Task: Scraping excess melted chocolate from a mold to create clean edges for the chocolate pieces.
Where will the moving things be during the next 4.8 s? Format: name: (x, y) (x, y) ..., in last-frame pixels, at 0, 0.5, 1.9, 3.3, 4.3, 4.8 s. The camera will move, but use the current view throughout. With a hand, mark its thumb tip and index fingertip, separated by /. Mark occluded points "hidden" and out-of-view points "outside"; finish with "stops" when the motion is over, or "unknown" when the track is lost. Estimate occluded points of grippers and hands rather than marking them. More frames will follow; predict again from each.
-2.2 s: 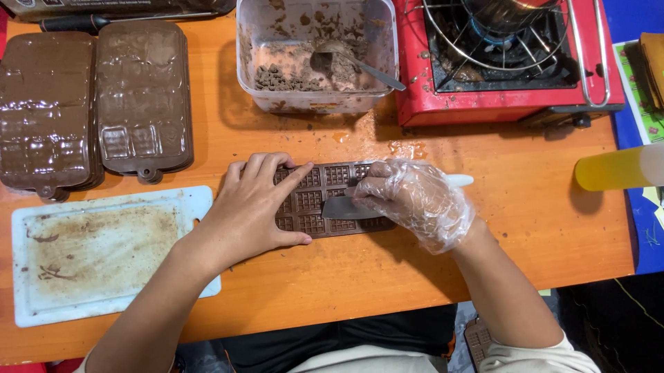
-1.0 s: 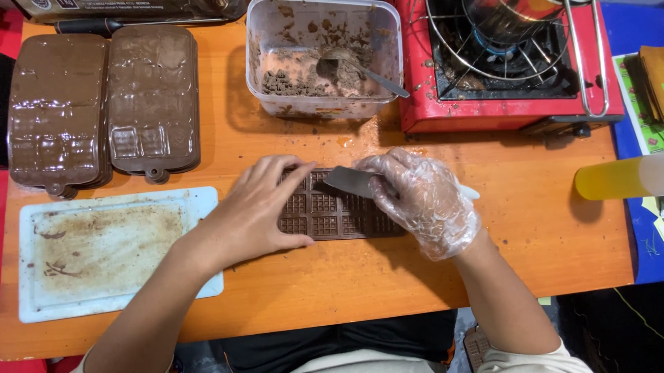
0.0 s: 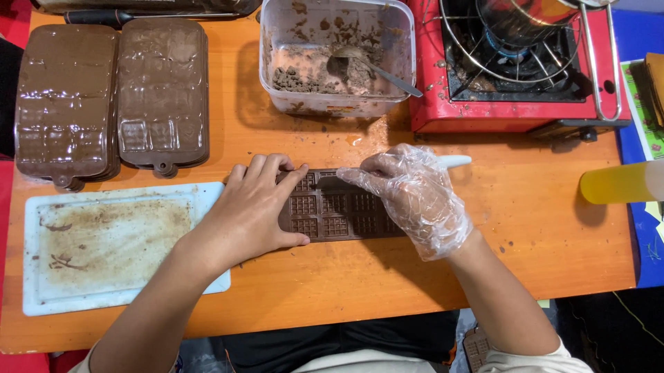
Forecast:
knife with white handle: (363, 180) (376, 169) (399, 170) (386, 181) (382, 193) (381, 185)
left hand: (301, 244)/(301, 170) (302, 244)/(302, 170) (324, 244)/(328, 175) (324, 245)/(321, 171) stops
right hand: (369, 173)/(345, 174) (390, 155)/(373, 147) (395, 164)/(406, 160) (382, 176)/(389, 173) (374, 188)/(381, 179) (376, 177)/(382, 172)

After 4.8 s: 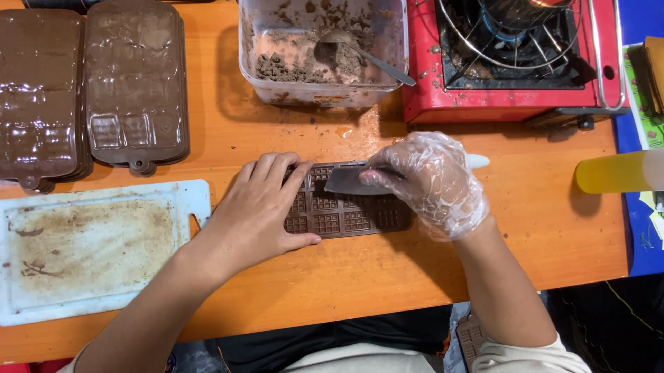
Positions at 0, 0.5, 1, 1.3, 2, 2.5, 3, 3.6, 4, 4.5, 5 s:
knife with white handle: (371, 179) (347, 172) (314, 177) (314, 178) (312, 178) (311, 181) (311, 184) (312, 190) (377, 150) (347, 113) (373, 170)
left hand: (313, 241)/(308, 165) (278, 239)/(263, 177) (260, 241)/(258, 176) (259, 241)/(258, 177) (259, 243)/(256, 178) (259, 242)/(256, 176) (259, 241)/(256, 177) (257, 242)/(256, 176) (261, 241)/(258, 176) (260, 241)/(259, 176) (272, 242)/(263, 177)
right hand: (366, 172)/(373, 165) (339, 163)/(354, 163) (307, 168)/(317, 161) (304, 168)/(314, 163) (306, 169)/(312, 159) (302, 169)/(308, 167) (302, 176)/(308, 170) (303, 179)/(308, 175) (371, 136)/(353, 136) (359, 135)/(320, 109) (384, 174)/(373, 162)

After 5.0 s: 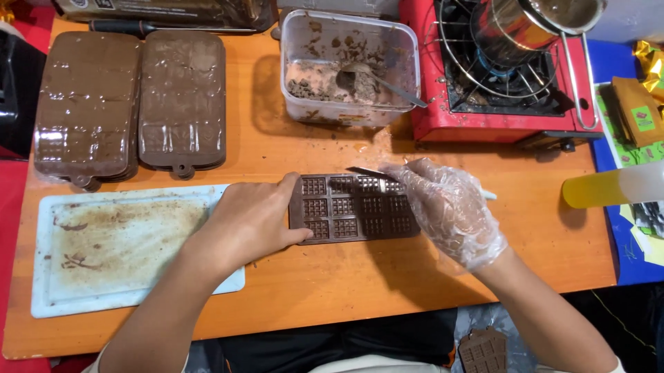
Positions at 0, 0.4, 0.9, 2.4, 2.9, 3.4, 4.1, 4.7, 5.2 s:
knife with white handle: (392, 176) (374, 196) (373, 220) (372, 200) (383, 115) (380, 170) (370, 228) (400, 207) (403, 203)
left hand: (302, 238)/(294, 181) (304, 247)/(305, 181) (304, 247)/(306, 181) (291, 239)/(299, 180) (290, 243)/(300, 182) (297, 246)/(301, 185) (300, 245)/(304, 185) (298, 244)/(306, 183) (303, 242)/(307, 177)
right hand: (403, 179)/(392, 169) (374, 198)/(367, 183) (382, 222)/(366, 204) (371, 194)/(360, 188) (403, 141)/(369, 111) (403, 182)/(386, 162) (369, 205)/(377, 203) (416, 212)/(400, 188) (435, 198)/(378, 189)

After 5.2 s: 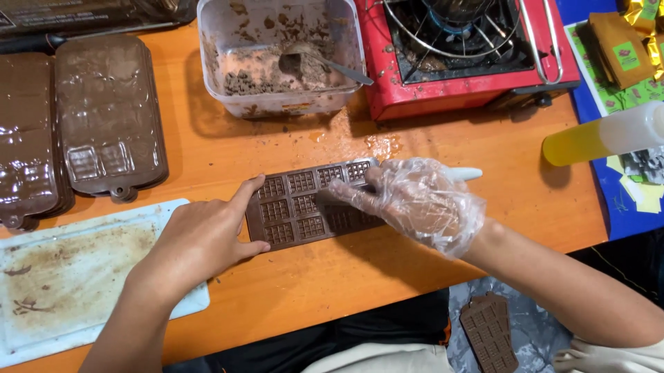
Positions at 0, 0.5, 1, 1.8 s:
knife with white handle: (363, 194) (359, 193) (358, 198) (427, 186)
left hand: (265, 249)/(261, 179) (266, 251)/(261, 181) (264, 251)/(261, 179) (283, 251)/(263, 172)
right hand: (399, 183)/(332, 184) (371, 203)/(326, 191) (376, 194)/(324, 189) (425, 179)/(434, 187)

